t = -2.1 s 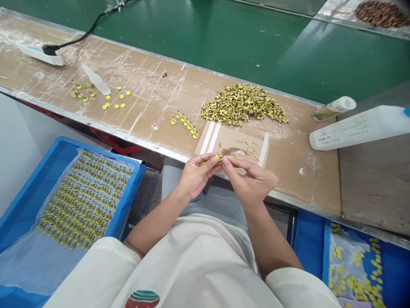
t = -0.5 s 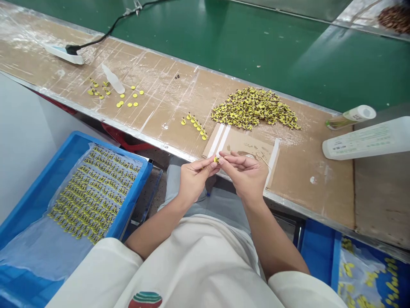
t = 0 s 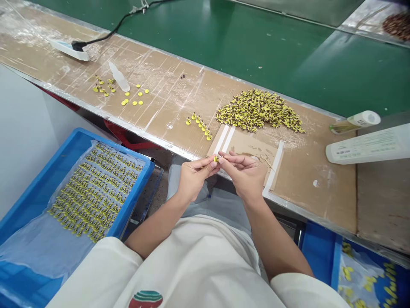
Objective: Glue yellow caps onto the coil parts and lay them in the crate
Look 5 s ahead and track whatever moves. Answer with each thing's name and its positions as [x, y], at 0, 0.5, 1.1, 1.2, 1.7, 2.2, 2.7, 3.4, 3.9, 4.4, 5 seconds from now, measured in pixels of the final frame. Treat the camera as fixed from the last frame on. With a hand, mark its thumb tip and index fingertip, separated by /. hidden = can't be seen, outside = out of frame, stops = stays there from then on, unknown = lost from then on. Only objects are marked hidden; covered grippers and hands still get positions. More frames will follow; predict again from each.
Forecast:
coil part with yellow cap: [216, 159] [213, 159] [215, 160] [214, 160] [212, 160] [204, 154] [190, 133] hidden hidden hidden hidden
round yellow cap: hidden hidden hidden hidden hidden hidden [172, 162] [161, 164] [170, 159] [186, 160] [208, 168]
left hand: [217, 163]/[218, 155] [214, 163]/[214, 156] [215, 163]/[217, 155] [215, 162]/[216, 155] [213, 164]/[214, 156] [204, 159]/[205, 151] [173, 152]/[179, 148] [162, 156]/[169, 150] [156, 149]/[173, 146] [182, 162]/[188, 154] [212, 172]/[211, 161]
right hand: [220, 159]/[224, 160] [217, 159]/[220, 158] [220, 160]/[223, 159] [219, 159]/[222, 159] [215, 160]/[219, 160] [208, 155]/[210, 153] [194, 133]/[193, 131] [190, 125]/[193, 117] [172, 164]/[173, 155] [189, 164]/[195, 144] [211, 169]/[213, 147]

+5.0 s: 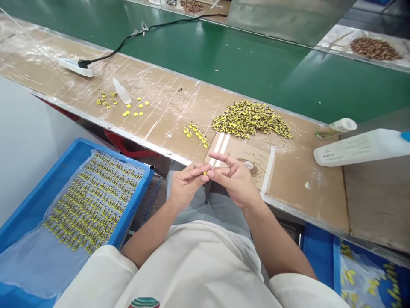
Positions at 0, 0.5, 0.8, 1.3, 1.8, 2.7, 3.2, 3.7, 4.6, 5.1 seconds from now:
round yellow cap: [206, 173] [207, 162] [207, 157] [198, 157] [198, 157] [220, 158] [226, 153] stops
yellow and black coil part: hidden hidden hidden [245, 135] [245, 137] [262, 159] [256, 164] [255, 164] [255, 163] [263, 163]
left hand: [210, 177]/[209, 167] [226, 174]/[224, 167] [208, 159]/[206, 153] [198, 158]/[196, 153] [198, 160]/[197, 154] [222, 162]/[220, 154] [229, 156]/[229, 149] [228, 156]/[228, 150] [228, 156]/[228, 149] [225, 157]/[227, 153]
right hand: [209, 174]/[210, 154] [226, 174]/[225, 158] [249, 145]/[251, 141] [245, 136]/[249, 135] [247, 136]/[249, 132] [267, 161]/[269, 158] [258, 167]/[260, 166] [257, 166]/[258, 165] [257, 168]/[258, 165] [269, 165]/[273, 163]

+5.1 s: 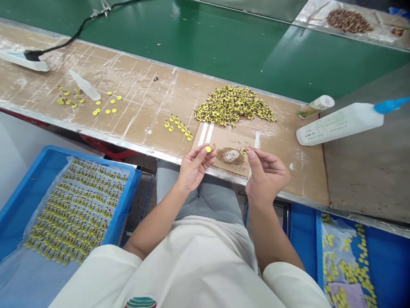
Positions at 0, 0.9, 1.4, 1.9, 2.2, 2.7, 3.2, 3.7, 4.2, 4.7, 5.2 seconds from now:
round yellow cap: [208, 149] [212, 158] [212, 160] [211, 160] [211, 160] [210, 160] [210, 162] [208, 163] [210, 166] [212, 172] [207, 174]
yellow and black coil part: [245, 151] [222, 156] [220, 159] [219, 160] [218, 160] [216, 161] [214, 163] [211, 164] [212, 166] [215, 172] [211, 175]
left hand: [207, 150]/[209, 145] [211, 162]/[213, 152] [212, 164]/[214, 154] [212, 164]/[213, 154] [212, 164]/[214, 154] [211, 164]/[211, 154] [212, 166]/[211, 157] [210, 170]/[210, 158] [211, 175]/[213, 159] [211, 180]/[213, 167] [206, 182]/[209, 169]
right hand: [250, 154]/[255, 151] [229, 157]/[232, 152] [226, 161]/[231, 155] [225, 161]/[230, 155] [224, 162]/[228, 155] [222, 164]/[227, 158] [220, 165]/[224, 160] [216, 166]/[219, 163] [217, 167]/[220, 164] [219, 172]/[223, 167] [213, 174]/[219, 171]

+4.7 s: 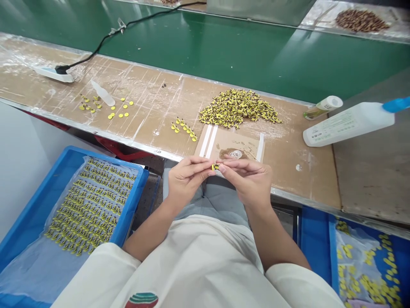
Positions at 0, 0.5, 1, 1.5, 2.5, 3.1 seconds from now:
round yellow cap: [213, 168] [209, 170] [195, 170] [191, 176] [207, 174] [207, 175]
yellow and black coil part: [217, 168] [212, 171] [198, 171] [193, 176] [209, 174] [209, 174]
left hand: [213, 175]/[214, 162] [208, 177]/[210, 164] [196, 179]/[196, 166] [192, 183]/[192, 171] [207, 183]/[208, 172] [207, 183]/[207, 173]
right hand: [220, 168]/[224, 163] [214, 170]/[220, 167] [202, 170]/[205, 166] [197, 174]/[200, 170] [214, 175]/[217, 168] [211, 174]/[216, 168]

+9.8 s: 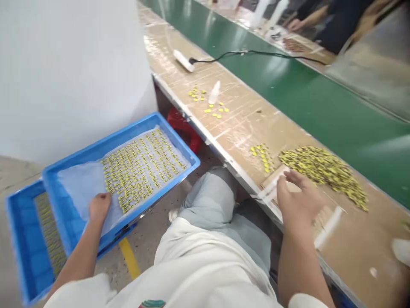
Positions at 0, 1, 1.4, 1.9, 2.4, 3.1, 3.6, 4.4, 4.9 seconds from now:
coil part with yellow cap: hidden [270, 162] [157, 186] [119, 202] [103, 203] [112, 199] hidden hidden hidden
coil part with yellow cap: hidden [267, 166] [161, 191] [125, 203] [128, 190] [116, 196] [113, 203] hidden hidden
left hand: [111, 193]/[110, 197] [138, 185]/[137, 181] [148, 195]/[150, 185] [116, 205]/[118, 197] [104, 203]/[101, 204] [111, 198]/[112, 199] [114, 205]/[116, 209] [103, 206]/[104, 206] [175, 174]/[176, 170]
right hand: [282, 177]/[287, 171] [269, 163]/[269, 163] [159, 187]/[161, 183] [119, 199]/[123, 195] [125, 188]/[131, 185] [114, 196]/[120, 194] [113, 202]/[115, 202] [189, 186]/[190, 181] [260, 175]/[270, 169]

